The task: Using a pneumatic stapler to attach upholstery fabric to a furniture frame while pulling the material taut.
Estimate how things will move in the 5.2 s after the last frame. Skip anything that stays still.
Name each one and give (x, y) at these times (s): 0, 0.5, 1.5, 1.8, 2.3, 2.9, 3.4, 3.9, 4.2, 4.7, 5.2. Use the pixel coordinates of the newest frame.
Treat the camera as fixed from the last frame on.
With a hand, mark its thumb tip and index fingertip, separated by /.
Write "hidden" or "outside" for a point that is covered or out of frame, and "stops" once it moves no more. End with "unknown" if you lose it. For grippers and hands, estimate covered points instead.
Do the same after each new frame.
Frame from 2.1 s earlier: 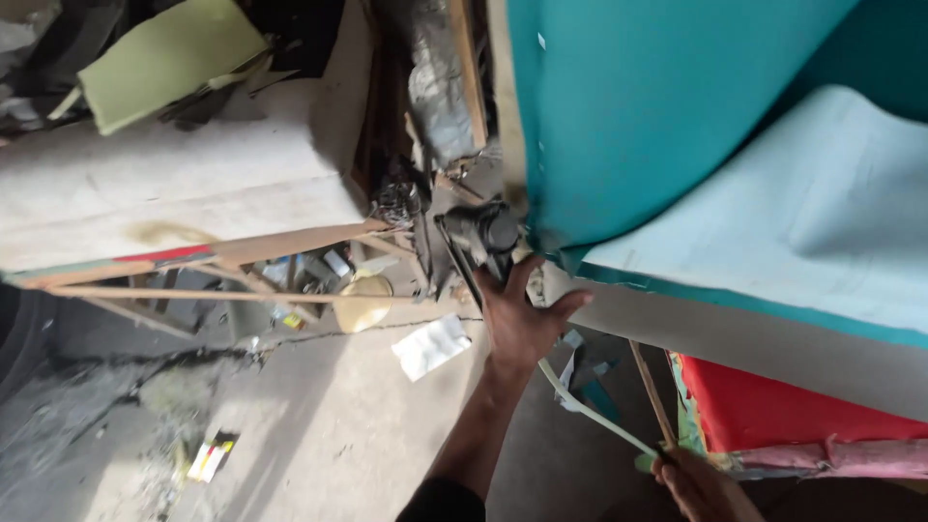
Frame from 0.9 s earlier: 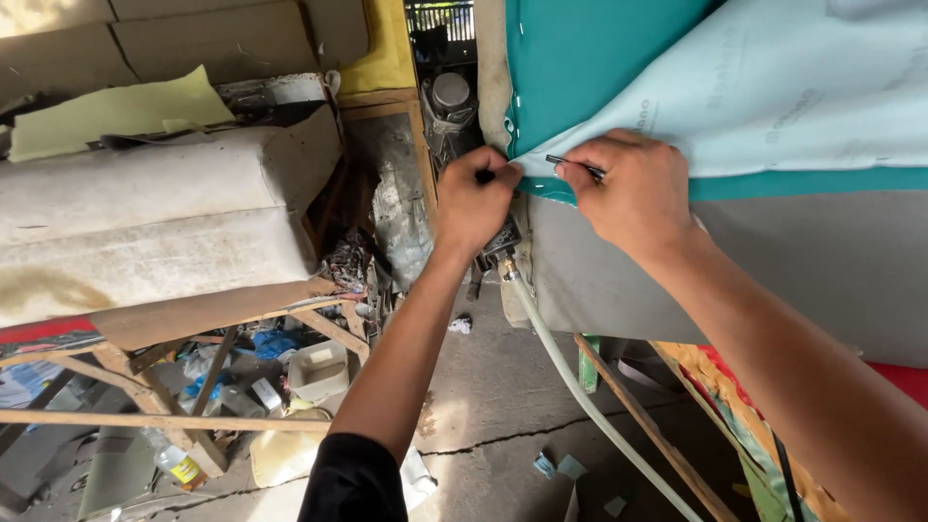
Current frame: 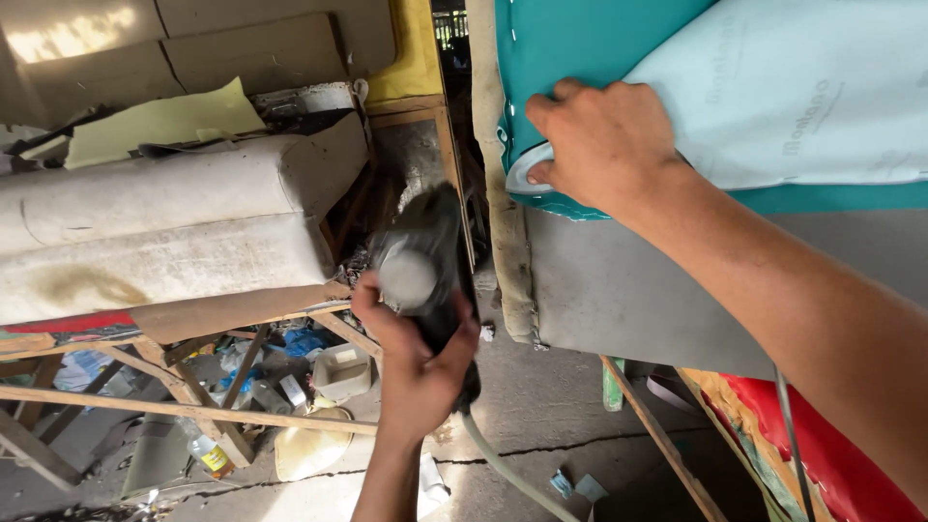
black pneumatic stapler with air hose: (428, 283) (481, 256) (485, 254) (477, 271) (450, 291) (472, 281) (465, 288) (453, 312) (448, 326) (443, 306) (473, 263)
long thin black strip: (682, 160) (674, 163) (613, 163) (679, 158) (550, 194) (548, 190) (546, 195) (640, 267) (605, 236) (551, 190) (547, 187)
teal upholstery fabric with pale blue backing: (790, 101) (815, 103) (792, 110) stops
left hand: (472, 325)/(400, 281) (503, 301)/(499, 344) (509, 300)/(508, 336) (508, 318)/(507, 348) (478, 327)/(493, 358) (497, 310)/(513, 343) (496, 321)/(506, 354) (507, 337)/(504, 400) (496, 354)/(509, 390) (485, 338)/(495, 371) (498, 294)/(512, 335)
right hand: (530, 177)/(555, 130) (529, 179)/(547, 127) (591, 197)/(589, 141) (697, 163)/(687, 163) (560, 191)/(571, 196) (557, 188)/(569, 188) (557, 193)/(572, 194) (618, 242)/(576, 241) (614, 229)/(595, 227) (562, 184)/(564, 195) (559, 185)/(561, 189)

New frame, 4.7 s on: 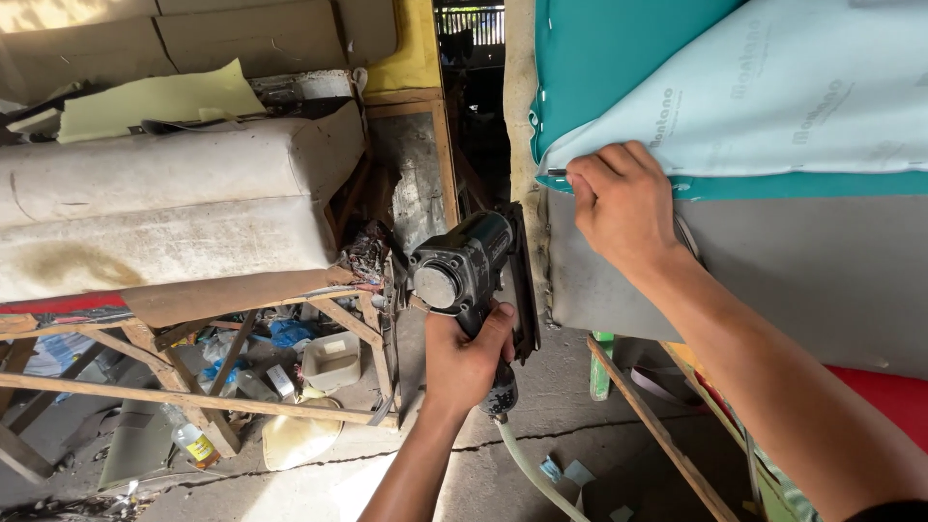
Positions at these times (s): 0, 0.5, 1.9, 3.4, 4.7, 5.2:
black pneumatic stapler with air hose: (467, 273) (496, 234) (508, 214) (598, 232) (623, 239) (646, 233)
long thin black strip: (563, 173) (563, 167) (581, 167) (687, 164) (708, 163) (720, 163)
left hand: (503, 305)/(512, 335) (517, 265)/(530, 301) (532, 267)/(529, 291) (622, 277)/(637, 312) (656, 284)/(668, 316) (670, 271)/(685, 302)
right hand: (574, 168)/(574, 178) (570, 168)/(572, 172) (573, 175)/(584, 167) (685, 165)/(704, 174) stops

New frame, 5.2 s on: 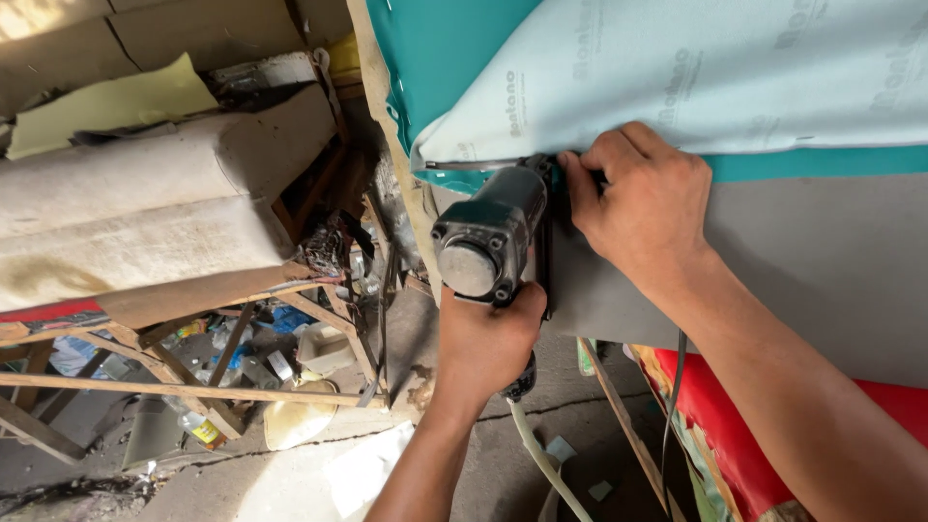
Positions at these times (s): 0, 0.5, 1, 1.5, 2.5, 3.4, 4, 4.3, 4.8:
black pneumatic stapler with air hose: (493, 244) (406, 318) (394, 283) (405, 248) (405, 254) (375, 258) (376, 243) (384, 238) (390, 242)
long thin black strip: (558, 161) (518, 170) (419, 182) (445, 175) (462, 182) (462, 182) (462, 182) (462, 182) (573, 174)
left hand: (524, 284)/(534, 321) (452, 359)/(444, 375) (437, 323)/(439, 344) (446, 294)/(459, 265) (445, 305)/(458, 273) (420, 305)/(433, 269) (413, 299)/(425, 269) (423, 288)/(425, 275) (440, 270)/(436, 265)
right hand: (569, 152)/(587, 169) (572, 158)/(598, 175) (481, 185)/(454, 32) (490, 173)/(455, 31) (492, 152)/(487, 59) (485, 163)/(487, 61) (479, 168)/(503, 66) (488, 162)/(501, 53) (610, 193)/(633, 194)

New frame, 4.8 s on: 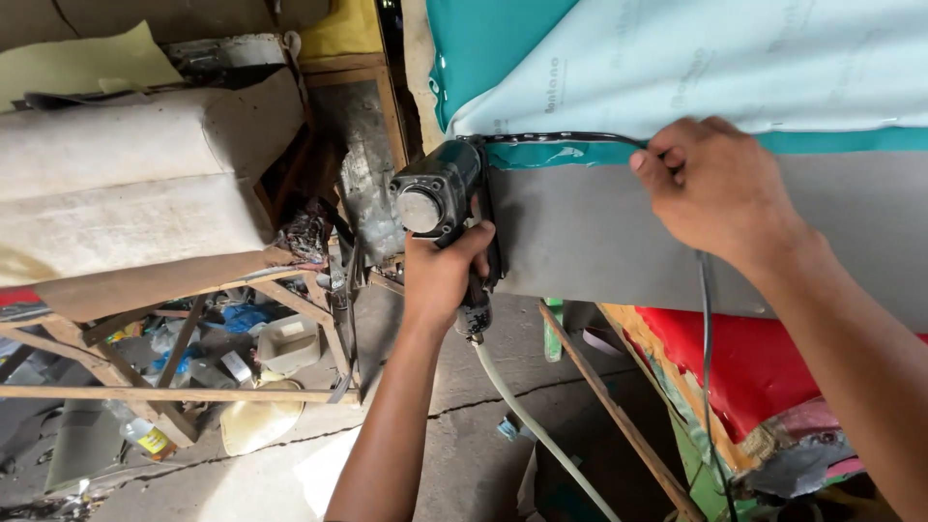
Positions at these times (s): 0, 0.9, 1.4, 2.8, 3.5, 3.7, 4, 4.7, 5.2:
black pneumatic stapler with air hose: (441, 200) (500, 239) (509, 244) (547, 230) (573, 251) (588, 253) (604, 243) (617, 223) (634, 242)
long thin black strip: (616, 138) (646, 163) (653, 170) (665, 161) (669, 162) (676, 164) (672, 162) (674, 138) (678, 143)
left hand: (489, 226)/(483, 222) (528, 247)/(509, 228) (529, 257)/(497, 220) (577, 229)/(553, 229) (597, 259)/(579, 253) (605, 267)/(593, 258) (638, 250)/(609, 236) (647, 216)/(621, 242) (687, 242)/(641, 257)
right hand: (639, 159)/(653, 162) (686, 165)/(743, 193) (689, 171)/(756, 193) (695, 164)/(768, 186) (695, 170)/(766, 186) (697, 172)/(767, 190) (693, 169)/(765, 189) (697, 142)/(765, 169) (697, 147)/(764, 168)

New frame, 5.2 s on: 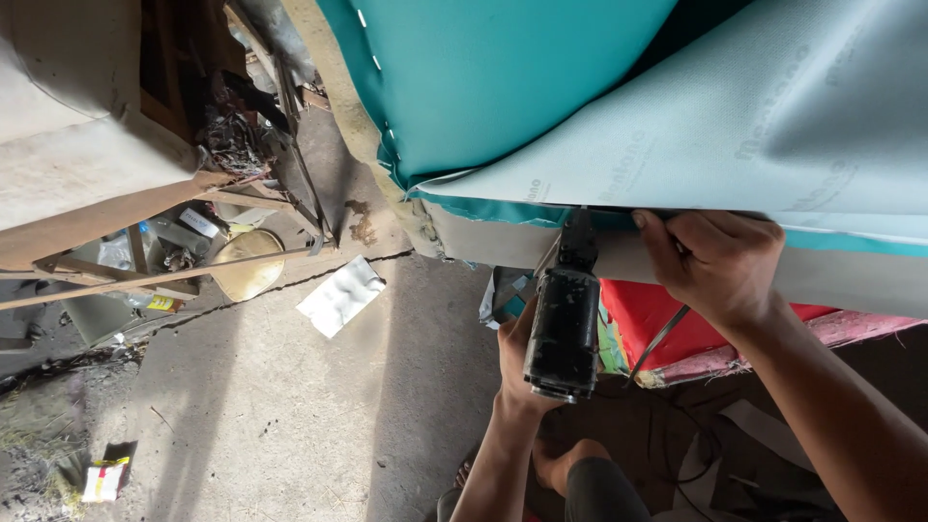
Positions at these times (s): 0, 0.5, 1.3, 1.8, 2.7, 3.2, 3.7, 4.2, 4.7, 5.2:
black pneumatic stapler with air hose: (564, 322) (569, 319) hidden hidden (534, 364) (576, 307) (583, 298) (609, 311) (623, 312) (632, 312)
long thin black strip: (626, 210) (628, 213) (648, 297) (706, 285) (621, 217) (634, 221) (638, 212) (655, 219) (667, 214) (689, 226)
left hand: (602, 343)/(567, 334) (582, 327)/(575, 326) unknown
right hand: (646, 208)/(690, 262) (645, 212)/(688, 262) (671, 330)/(666, 322) (716, 312)/(720, 293) (642, 241)/(679, 263) (646, 221)/(680, 256) (651, 218)/(686, 261) (657, 219)/(686, 267) (682, 218)/(701, 257) (715, 238)/(736, 268)

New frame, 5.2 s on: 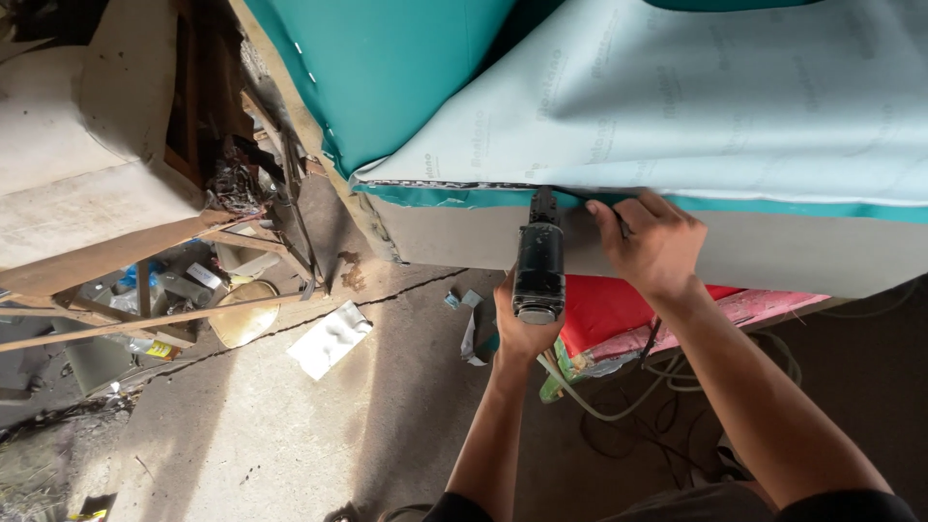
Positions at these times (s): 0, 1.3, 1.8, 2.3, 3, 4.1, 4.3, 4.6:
black pneumatic stapler with air hose: (539, 264) (601, 266) (560, 265) (570, 268) (546, 271) (608, 288) (602, 276) (614, 275)
long thin black strip: (577, 194) (609, 190) (597, 189) (600, 190) (596, 189) (659, 195) stops
left hand: (560, 287)/(552, 287) (610, 298)/(600, 290) (578, 292)/(570, 287) (584, 293)/(577, 284) (562, 299)/(555, 292) (625, 323)/(616, 314) (624, 311)/(617, 305) (632, 303)/(624, 298)
right hand: (596, 200)/(620, 226) (620, 195)/(636, 218) (617, 194)/(637, 219) (617, 192)/(639, 220) (621, 192)/(641, 222) (677, 199)/(705, 233) stops

